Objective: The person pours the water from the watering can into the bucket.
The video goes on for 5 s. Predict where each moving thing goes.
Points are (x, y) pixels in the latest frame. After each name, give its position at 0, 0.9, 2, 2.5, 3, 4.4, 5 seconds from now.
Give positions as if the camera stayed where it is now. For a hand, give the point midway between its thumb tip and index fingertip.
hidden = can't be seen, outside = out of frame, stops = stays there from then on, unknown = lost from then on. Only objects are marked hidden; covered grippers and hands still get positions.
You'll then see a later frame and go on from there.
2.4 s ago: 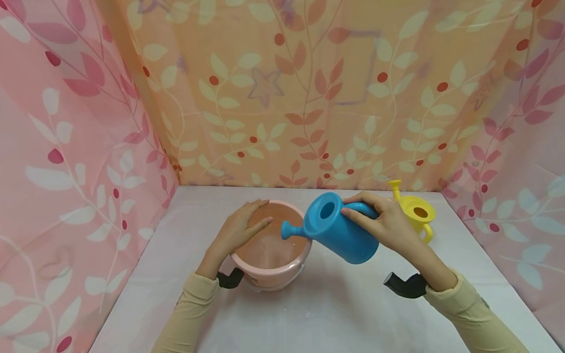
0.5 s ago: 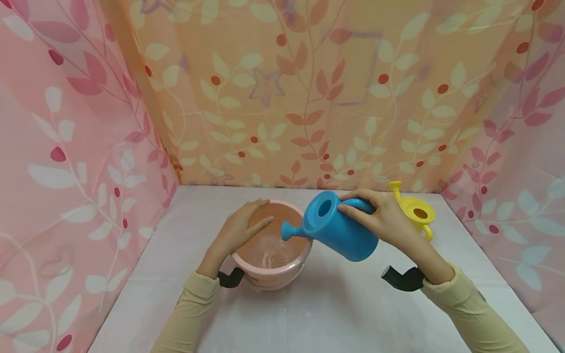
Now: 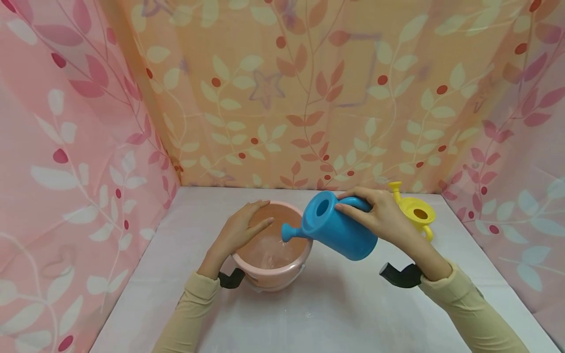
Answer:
blue watering can: (340, 227) (338, 226) (335, 224) (334, 224) (333, 224) (329, 223) (328, 223)
right hand: (338, 204) (333, 202) (328, 198) (325, 198) (324, 200) (316, 202) (312, 204)

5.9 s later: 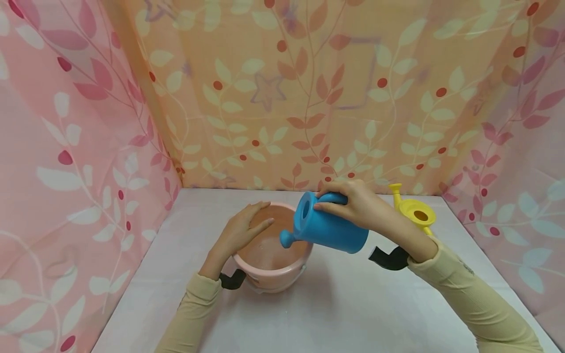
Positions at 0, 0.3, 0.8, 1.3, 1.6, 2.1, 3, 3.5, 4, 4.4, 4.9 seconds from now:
blue watering can: (331, 225) (333, 224) (343, 224) (351, 226) (356, 227) (362, 232) (368, 243) (374, 245) (377, 248) (374, 250) (370, 244)
right hand: (316, 205) (320, 203) (331, 200) (349, 203) (358, 204) (371, 211) (388, 229) (398, 232) (404, 238) (397, 240) (391, 239)

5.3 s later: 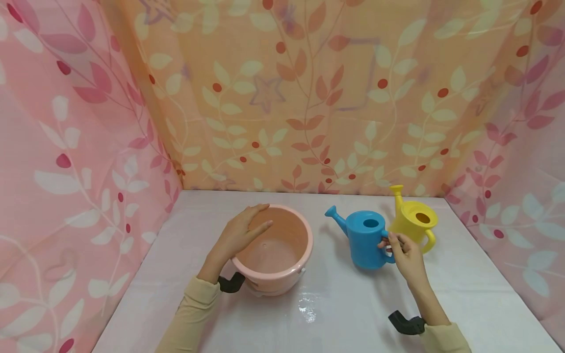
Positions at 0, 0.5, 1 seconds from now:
blue watering can: (367, 239) (365, 232) (366, 227)

